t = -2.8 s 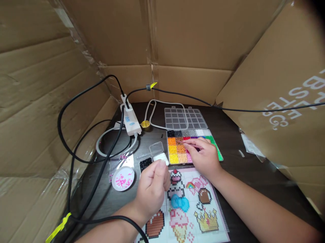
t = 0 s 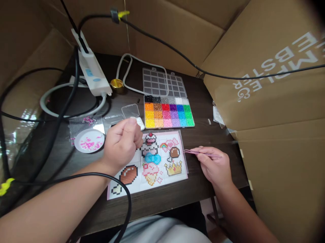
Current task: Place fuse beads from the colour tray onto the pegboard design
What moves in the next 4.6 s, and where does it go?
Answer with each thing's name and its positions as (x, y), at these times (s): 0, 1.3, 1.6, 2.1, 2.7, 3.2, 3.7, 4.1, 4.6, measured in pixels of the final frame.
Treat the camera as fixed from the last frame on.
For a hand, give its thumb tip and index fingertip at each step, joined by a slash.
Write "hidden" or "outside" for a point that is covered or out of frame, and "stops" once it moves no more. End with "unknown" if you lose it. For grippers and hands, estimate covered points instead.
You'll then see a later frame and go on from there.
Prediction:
pink tweezers: (202, 153) (167, 107) (171, 105) (170, 107) stops
left hand: (138, 118)/(132, 140) (130, 119)/(129, 140) (129, 118)/(128, 140) (128, 117)/(129, 139) (127, 118)/(128, 140) (128, 117)/(129, 139) (128, 117)/(129, 139) (129, 117)/(129, 139) (132, 119)/(138, 126)
right hand: (196, 154)/(197, 153) (161, 107)/(158, 106) (164, 105)/(161, 104) (164, 105)/(161, 105) (165, 106)/(164, 105) (165, 107)/(162, 107) (164, 107)/(162, 107) (164, 107)/(162, 107) (165, 109)/(165, 108)

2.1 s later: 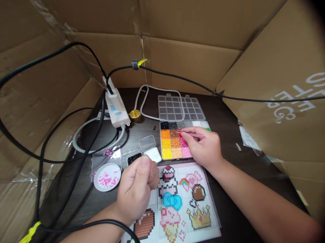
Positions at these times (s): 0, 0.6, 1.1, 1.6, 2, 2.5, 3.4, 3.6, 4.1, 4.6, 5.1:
pink tweezers: (191, 134) (193, 134) (192, 135) (192, 136) (192, 135) (195, 141) (226, 174) (228, 204) (224, 194) (221, 193) (220, 192)
left hand: (147, 156)/(148, 181) (147, 157)/(147, 182) (148, 156)/(148, 182) (147, 156)/(148, 181) (148, 156)/(148, 181) (151, 157)/(158, 163) (166, 168)/(169, 176) (175, 176)/(178, 183) (180, 179)/(182, 191) (180, 179)/(182, 190) (180, 180)/(180, 192)
right hand: (183, 133)/(180, 132) (185, 133)/(183, 132) (184, 134)/(182, 135) (183, 134)/(181, 135) (184, 135)/(182, 135) (187, 142)/(187, 141) (208, 177)/(216, 176) (210, 195)/(219, 202) (205, 192)/(213, 197) (203, 191)/(210, 195) (204, 191)/(210, 194)

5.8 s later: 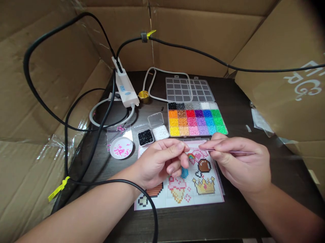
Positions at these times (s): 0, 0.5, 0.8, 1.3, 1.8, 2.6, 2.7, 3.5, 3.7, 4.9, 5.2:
pink tweezers: (223, 151) (257, 170) (247, 174) (243, 173) (243, 174) (242, 174) (243, 174) (207, 114) (201, 117) stops
left hand: (185, 144)/(189, 153) (178, 137)/(183, 143) (179, 138)/(182, 143) (175, 134)/(178, 146) (176, 132)/(176, 147) (177, 133)/(177, 147) (177, 132)/(177, 147) (168, 134)/(160, 151) (168, 134)/(160, 150) (171, 138)/(165, 152) (171, 138)/(164, 152)
right hand: (210, 154)/(215, 153) (247, 168)/(255, 171) (234, 172)/(236, 175) (230, 171)/(229, 172) (230, 171)/(228, 172) (230, 170)/(228, 170) (230, 170)/(229, 170) (198, 114)/(196, 112) (193, 116)/(191, 114) stops

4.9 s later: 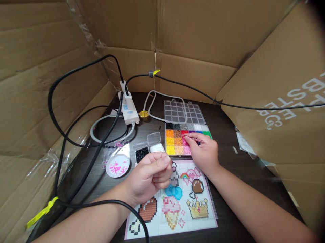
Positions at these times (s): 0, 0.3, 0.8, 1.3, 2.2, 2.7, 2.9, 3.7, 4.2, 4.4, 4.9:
pink tweezers: (193, 138) (194, 138) (238, 162) (235, 199) (240, 192) (200, 133) (192, 134) (192, 134) (194, 137) (195, 137) (192, 137)
left hand: (170, 159)/(164, 171) (170, 158)/(163, 171) (173, 162)/(166, 174) (176, 163)/(167, 172) (175, 161)/(162, 171) (165, 151)/(152, 168) (163, 150)/(151, 168) stops
right hand: (186, 137)/(184, 137) (187, 136)/(185, 136) (224, 158)/(225, 157) (226, 195)/(224, 193) (233, 189)/(233, 185) (196, 131)/(192, 129) (187, 132)/(182, 130) (186, 133)/(184, 132) (190, 136)/(188, 134) (190, 136)/(188, 134) (188, 135)/(186, 135)

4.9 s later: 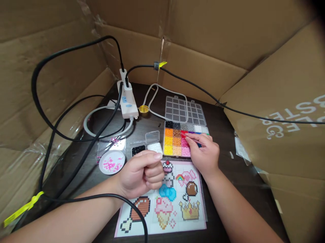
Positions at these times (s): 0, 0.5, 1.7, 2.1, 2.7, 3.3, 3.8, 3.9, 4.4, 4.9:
pink tweezers: (192, 139) (192, 139) (203, 142) (241, 166) (225, 188) stops
left hand: (163, 155)/(145, 168) (162, 156)/(145, 168) (163, 155)/(145, 167) (165, 158)/(147, 168) (172, 158)/(148, 166) (175, 161)/(150, 167) (175, 162)/(150, 166) (175, 162)/(151, 166) (175, 159)/(151, 166) (177, 161)/(152, 166)
right hand: (188, 137)/(186, 137) (188, 137)/(185, 136) (196, 140)/(194, 138) (228, 164)/(235, 165) (216, 188)/(220, 190) (215, 189)/(216, 189) (214, 189)/(214, 189) (214, 190)/(214, 188) (216, 190)/(213, 186) (215, 188)/(214, 186)

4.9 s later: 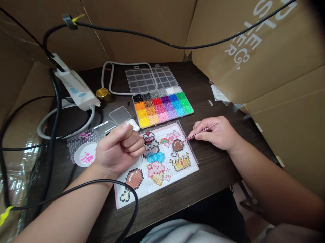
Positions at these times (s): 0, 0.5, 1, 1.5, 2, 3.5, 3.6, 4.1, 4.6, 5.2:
pink tweezers: (202, 132) (200, 133) (200, 133) (200, 133) (200, 133) (193, 138) (192, 138) (193, 138) stops
left hand: (135, 125)/(118, 143) (134, 124)/(118, 143) (134, 124)/(118, 143) (136, 125)/(119, 143) (135, 126)/(119, 144) (160, 149)/(162, 155) (160, 150)/(163, 155) (163, 152)/(165, 157) (164, 153)/(166, 158) (164, 154)/(167, 159)
right hand: (193, 137)/(192, 136) (194, 139)/(193, 138) (194, 139)/(193, 137) (194, 139)/(193, 137) (194, 139)/(193, 137) (185, 145)/(189, 142) (186, 145)/(189, 141) (184, 146)/(189, 144) (185, 147)/(189, 145) (187, 147)/(192, 147)

